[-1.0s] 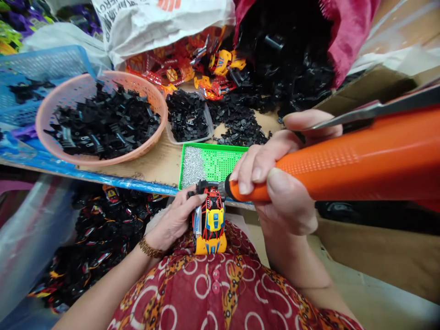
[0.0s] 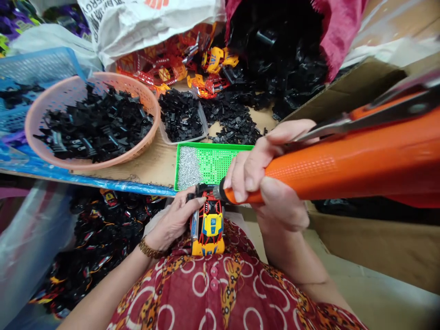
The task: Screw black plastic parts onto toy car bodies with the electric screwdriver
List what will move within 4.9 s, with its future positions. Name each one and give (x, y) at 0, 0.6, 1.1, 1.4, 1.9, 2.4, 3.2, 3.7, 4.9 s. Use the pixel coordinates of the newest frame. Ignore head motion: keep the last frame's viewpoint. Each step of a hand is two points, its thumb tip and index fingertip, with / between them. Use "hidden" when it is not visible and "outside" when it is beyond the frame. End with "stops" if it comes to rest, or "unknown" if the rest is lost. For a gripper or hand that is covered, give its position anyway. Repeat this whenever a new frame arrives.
orange electric screwdriver: hidden (344, 160) (340, 96) outside stops
assembled yellow, red and black toy car: (208, 223) (208, 217) (202, 211) (197, 202) (201, 191) (196, 200) (183, 189) (91, 227) hidden
left hand: (208, 198)/(203, 201) (198, 203)/(203, 202) (192, 192)/(207, 193) (203, 203)/(198, 171) (207, 203)/(197, 165) (188, 204)/(186, 168) (174, 174)/(180, 169) (83, 224)/(74, 203) unknown
right hand: (256, 193)/(261, 145) (295, 174)/(329, 118) (256, 131)/(272, 110) (281, 148)/(335, 111) (193, 220)/(189, 191) (203, 205)/(196, 199) (194, 216)/(195, 172) (198, 219)/(188, 193) (159, 233)/(152, 229)

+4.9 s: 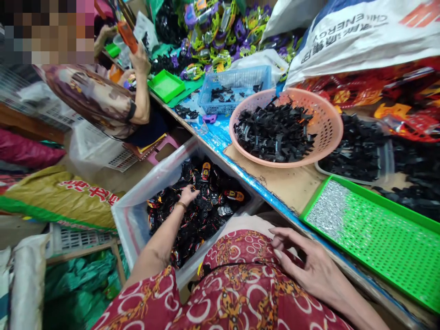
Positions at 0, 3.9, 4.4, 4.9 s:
right hand: (278, 247)/(270, 236) outside unknown

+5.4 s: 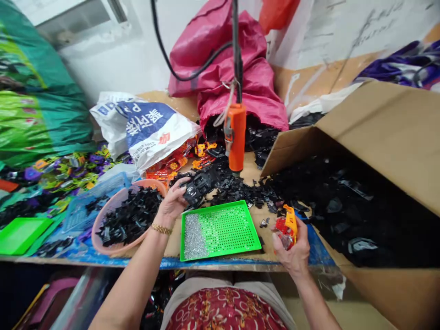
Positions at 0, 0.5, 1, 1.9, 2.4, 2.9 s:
yellow and red toy car body: (287, 227) (223, 232) (212, 235) (230, 246) (228, 250) (231, 252)
black toy car chassis: (197, 189) (203, 237) (196, 249) (220, 254) (219, 258) (221, 261)
left hand: (188, 188)/(189, 179) (199, 253)/(202, 232) (193, 243)/(202, 220) (227, 260)/(217, 231) (227, 264)/(216, 235) (229, 270)/(221, 238)
right hand: (272, 231)/(288, 216) (208, 249)/(220, 223) (203, 257)/(210, 225) (241, 249)/(220, 220) (240, 239)/(215, 221) (249, 245)/(223, 226)

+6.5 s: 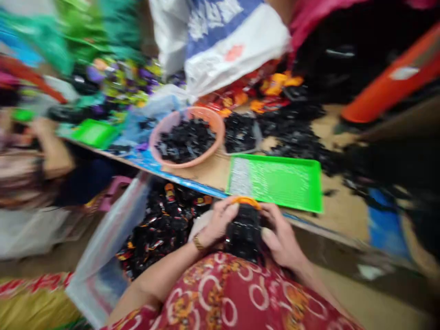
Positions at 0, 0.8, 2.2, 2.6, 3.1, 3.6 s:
yellow and red toy car body: (244, 223) (252, 226) (253, 216) (257, 220) hidden hidden
black toy car chassis: (243, 235) (250, 237) (252, 225) (256, 229) hidden hidden
left hand: (244, 205)/(250, 207) (248, 211)/(252, 215) (255, 195)/(266, 196) (260, 198)/(272, 197) unknown
right hand: (264, 232)/(258, 215) (265, 241)/(263, 216) (351, 209)/(351, 208) outside (430, 179)/(423, 161) (437, 178)/(433, 167)

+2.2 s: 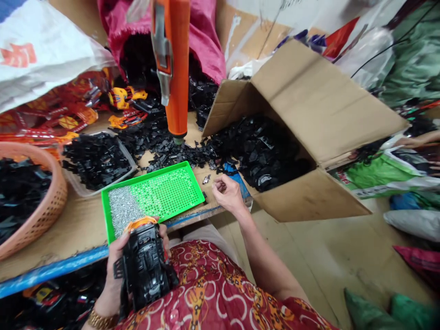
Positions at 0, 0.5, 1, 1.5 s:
right hand: (214, 187)/(215, 186) (246, 145)/(243, 137) (234, 150)/(229, 141) (233, 150)/(231, 144)

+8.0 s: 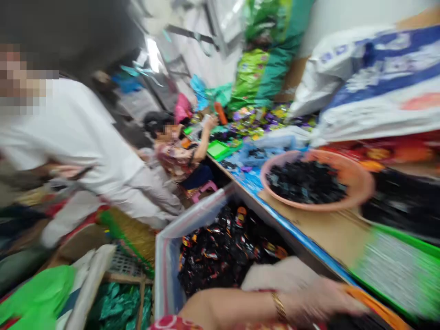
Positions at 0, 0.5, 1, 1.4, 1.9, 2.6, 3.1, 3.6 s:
small black curved plastic part: hidden outside outside (425, 325) (412, 327) outside outside outside

